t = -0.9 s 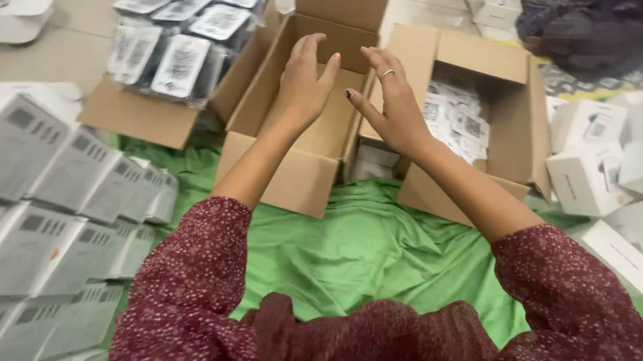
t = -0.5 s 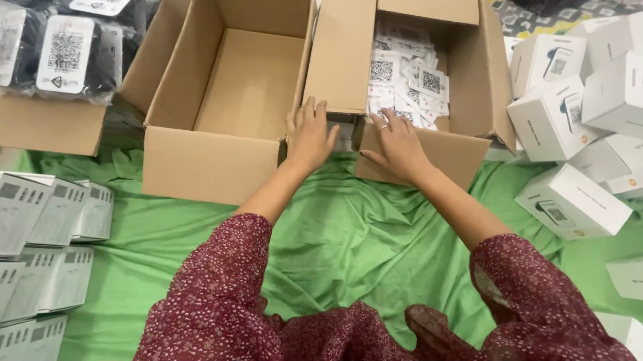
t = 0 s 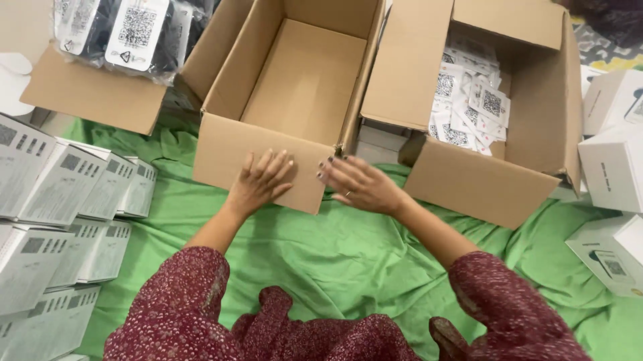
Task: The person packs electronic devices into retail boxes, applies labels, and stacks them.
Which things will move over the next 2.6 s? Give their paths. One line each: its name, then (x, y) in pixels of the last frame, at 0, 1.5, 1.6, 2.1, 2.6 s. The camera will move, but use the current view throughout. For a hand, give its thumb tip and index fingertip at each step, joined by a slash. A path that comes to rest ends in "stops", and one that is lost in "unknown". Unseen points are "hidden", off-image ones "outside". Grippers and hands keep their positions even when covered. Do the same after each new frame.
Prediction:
empty cardboard box: (291, 90) (316, 27) stops
cardboard box of bagged devices: (126, 45) (130, 70) (133, 69) (133, 73) (170, 58)
left hand: (292, 183)/(291, 156) (183, 91)/(171, 84) (184, 94)/(170, 83) (204, 97)/(200, 93) (226, 118)/(225, 118)
right hand: (335, 194)/(322, 171) (333, 198)/(329, 190) (338, 201)/(335, 194) (301, 170)/(295, 153) (237, 123)/(229, 103)

